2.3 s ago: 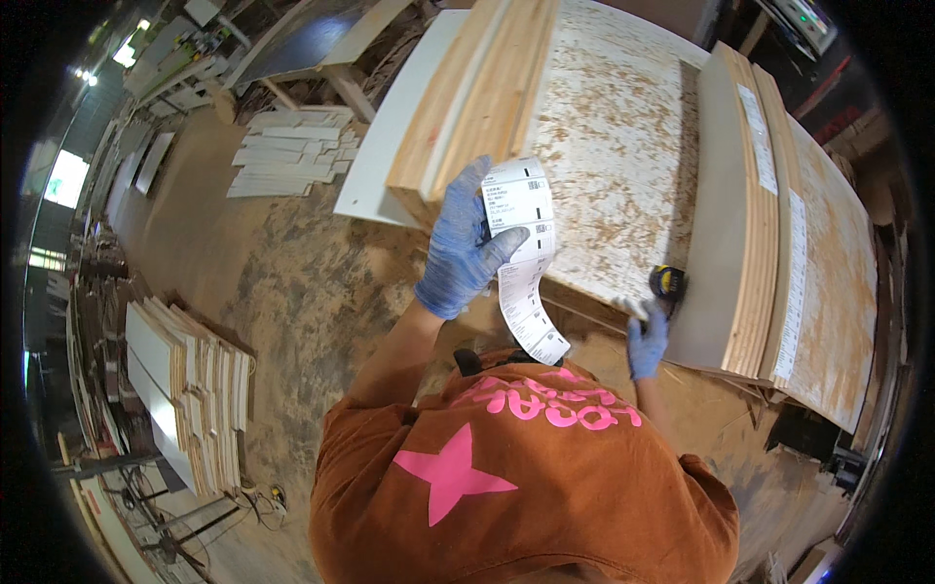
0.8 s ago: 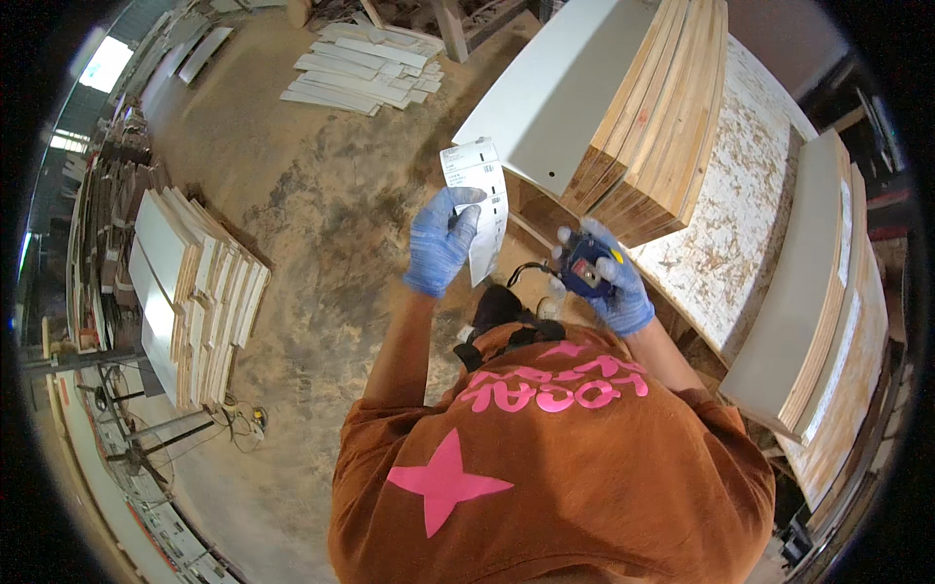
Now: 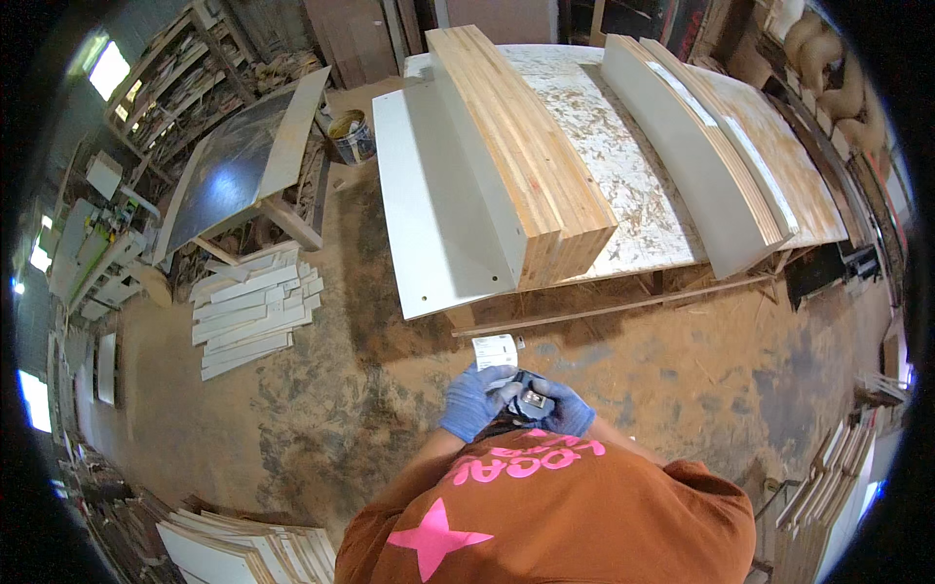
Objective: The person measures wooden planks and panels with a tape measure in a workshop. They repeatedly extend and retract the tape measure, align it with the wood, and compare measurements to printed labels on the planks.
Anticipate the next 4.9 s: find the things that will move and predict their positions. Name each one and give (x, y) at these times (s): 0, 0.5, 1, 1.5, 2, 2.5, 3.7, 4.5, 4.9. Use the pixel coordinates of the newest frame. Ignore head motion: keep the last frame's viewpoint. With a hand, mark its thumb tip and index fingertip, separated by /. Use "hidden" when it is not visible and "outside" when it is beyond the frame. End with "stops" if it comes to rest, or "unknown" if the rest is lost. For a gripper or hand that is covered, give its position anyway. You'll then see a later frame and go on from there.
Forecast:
black and yellow tape measure: (532, 400) (534, 392) (515, 389) (513, 391) (512, 398) (513, 402) (635, 452) (502, 344) (463, 292)
strip of white printed labels: (495, 353) (492, 360) (474, 363) (477, 361) (487, 372) (490, 364) (313, 266) (356, 301) (333, 296)
left hand: (516, 388)/(511, 371) (512, 398)/(508, 380) (487, 394)/(488, 381) (494, 393)/(488, 379) (502, 404)/(490, 397) (504, 409)/(492, 401) (228, 251)/(240, 247) (338, 282)/(341, 282) (323, 280)/(323, 277)
right hand: (537, 379)/(510, 376) (547, 366)/(528, 373) (508, 390)/(511, 369) (512, 403)/(510, 378) (508, 415)/(505, 385) (501, 417)/(507, 388) (619, 438)/(619, 444) (497, 312)/(496, 322) (462, 267)/(462, 276)

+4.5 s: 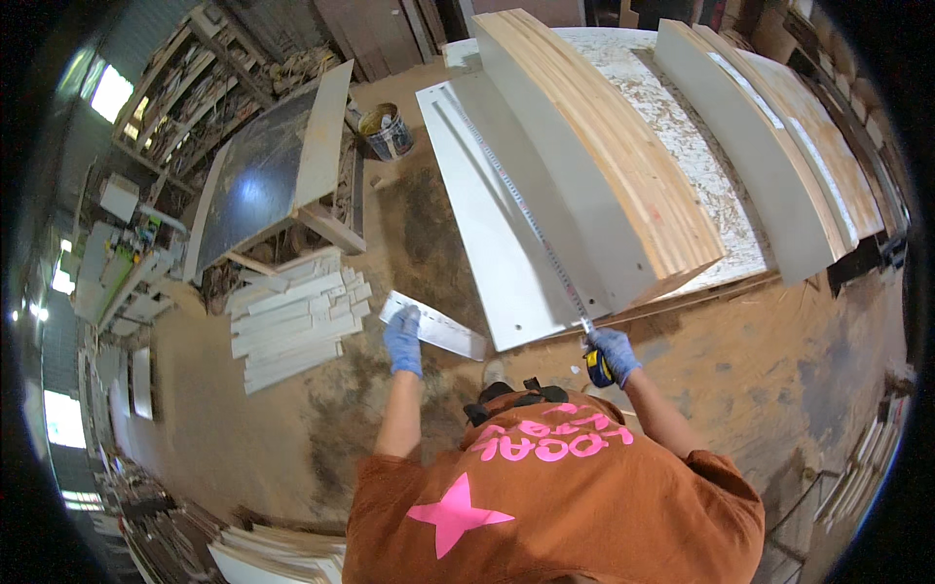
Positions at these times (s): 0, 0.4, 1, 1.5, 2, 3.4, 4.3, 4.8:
black and yellow tape measure: (598, 366) (556, 313) (584, 379) (586, 388) stops
strip of white printed labels: (435, 327) (406, 321) (393, 301) (410, 271) (413, 269) (407, 261) (500, 257) (494, 255)
left hand: (414, 308)/(415, 306) (393, 305)/(392, 301) (394, 300)/(394, 292) (410, 279)/(376, 235) (414, 281)/(392, 242) (412, 277)/(385, 233) (488, 202)/(475, 166) (472, 220)/(451, 192)
right hand: (591, 333)/(588, 342) (552, 286)/(550, 293) (580, 337)/(579, 356) (586, 349)/(586, 364) stops

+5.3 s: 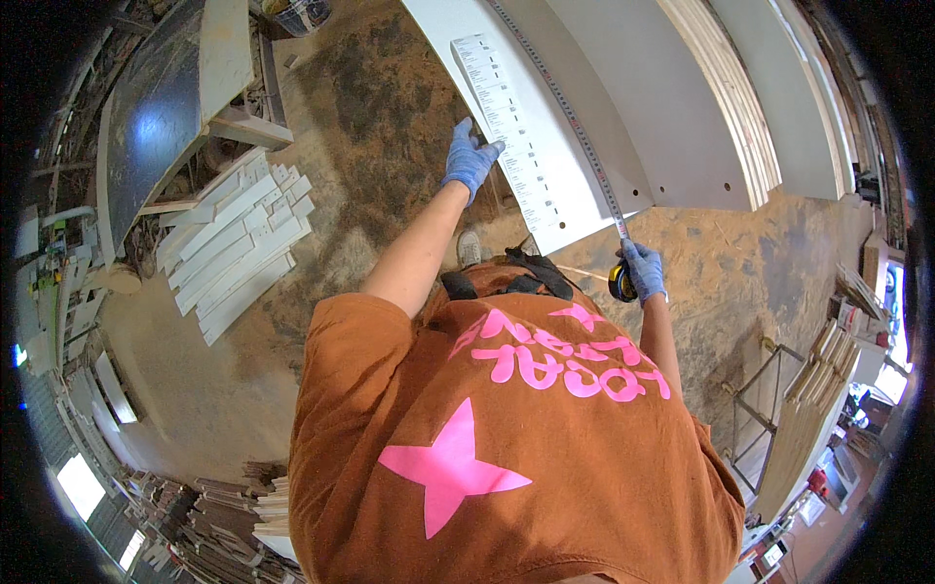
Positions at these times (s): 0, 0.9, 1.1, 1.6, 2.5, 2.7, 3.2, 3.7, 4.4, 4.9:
black and yellow tape measure: (622, 280) (622, 281) (622, 282) (622, 280) (620, 281) (620, 281) (620, 279) (609, 285) (729, 347) (770, 347)
strip of white printed labels: (507, 134) (507, 134) (508, 134) (507, 134) (508, 132) (508, 132) (507, 133) (502, 143) (781, 21) (781, 40)
left hand: (500, 145)/(469, 119) (499, 145)/(470, 120) (501, 146)/(471, 121) (500, 146)/(469, 120) (498, 146)/(465, 119) (498, 146)/(466, 120) (497, 144)/(466, 120) (484, 147)/(476, 138) (770, 18)/outside (765, 50)/(762, 45)
right hand: (624, 241)/(618, 253) (624, 241)/(618, 253) (624, 241)/(618, 253) (624, 240)/(618, 251) (623, 241)/(617, 254) (623, 240)/(617, 254) (622, 241)/(617, 253) (611, 242)/(600, 252) (746, 311)/(727, 310) (786, 320)/(773, 314)

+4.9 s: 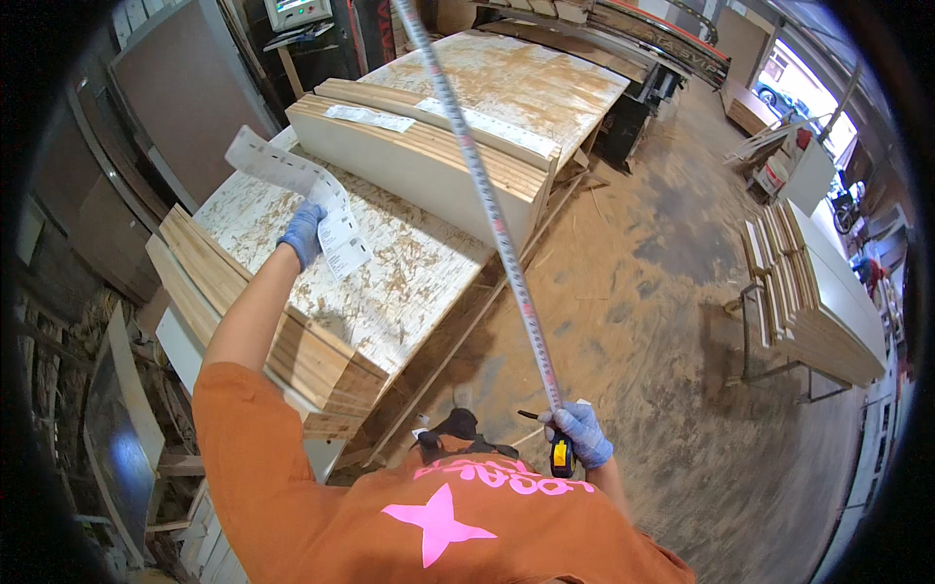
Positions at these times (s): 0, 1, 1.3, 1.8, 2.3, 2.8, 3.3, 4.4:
black and yellow tape measure: (562, 456) (609, 211) (601, 195) stops
strip of white printed labels: (310, 190) (382, 260) (393, 239) stops
left hand: (324, 210)/(330, 202) (375, 275)/(351, 278) (420, 270)/(396, 267) (463, 212)/(436, 212) (494, 191)/(457, 191) stops
right hand: (558, 412)/(543, 418) (597, 182)/(590, 195) (584, 170)/(580, 184) (584, 173)/(580, 187) stops

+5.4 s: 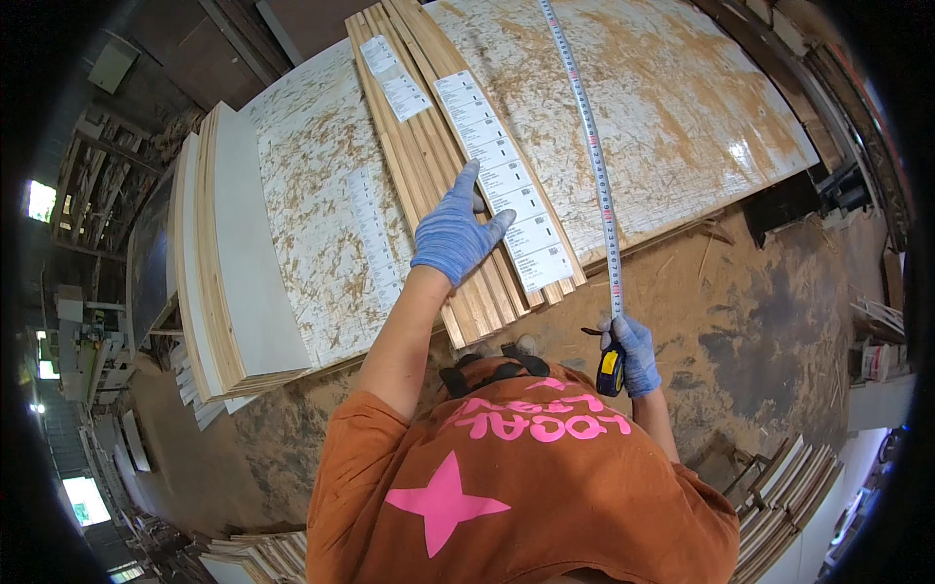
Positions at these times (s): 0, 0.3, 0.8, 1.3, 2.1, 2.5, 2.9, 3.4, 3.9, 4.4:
black and yellow tape measure: (611, 368) (611, 368) (610, 370) (612, 370) (593, 398) (458, 398) (432, 381) (430, 377) (424, 382) (422, 382)
strip of white printed labels: (504, 175) (504, 175) (505, 177) (485, 168) (339, 252) (341, 265) stops
left hand: (510, 218)/(469, 170) (501, 216)/(469, 172) (531, 252)/(474, 176) (479, 222)/(450, 174) (344, 302)/(343, 286) (350, 322)/(336, 308) (356, 339)/(344, 320) (365, 335)/(357, 318) stops
right hand: (619, 318)/(603, 328) (619, 317)/(603, 327) (619, 319)/(601, 327) (621, 318)/(603, 326) (608, 329)/(586, 345) (443, 336)/(438, 353) (415, 338)/(417, 351) (415, 335)/(419, 348) (412, 339)/(414, 351) (410, 340)/(412, 352)

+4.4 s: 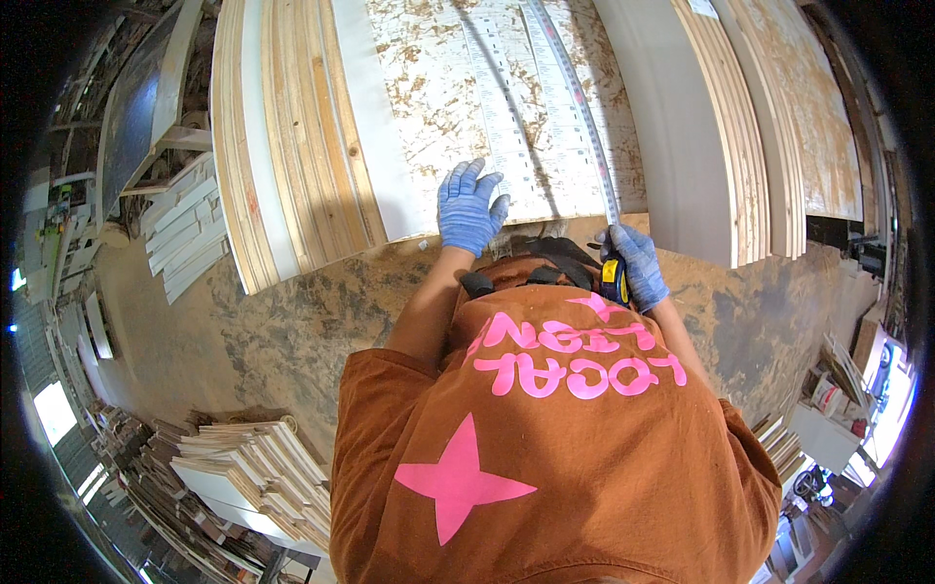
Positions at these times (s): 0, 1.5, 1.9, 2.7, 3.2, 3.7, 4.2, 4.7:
black and yellow tape measure: (614, 280) (609, 297) (602, 341) (507, 398) (472, 418) (413, 373) (328, 322) (320, 306)
left hand: (504, 198)/(497, 177) (524, 213)/(514, 186) (597, 293)/(601, 265) (285, 322)/(299, 309) (191, 196)/(203, 191) (259, 206)/(231, 192) (271, 210)/(264, 197) (268, 207)/(267, 192)
right hand: (614, 228)/(602, 241) (615, 249)/(599, 262) (601, 294)/(590, 303) (473, 370)/(484, 375) (461, 387)/(464, 392) (401, 343)/(400, 350) (321, 288)/(323, 295) (312, 270)/(319, 281)

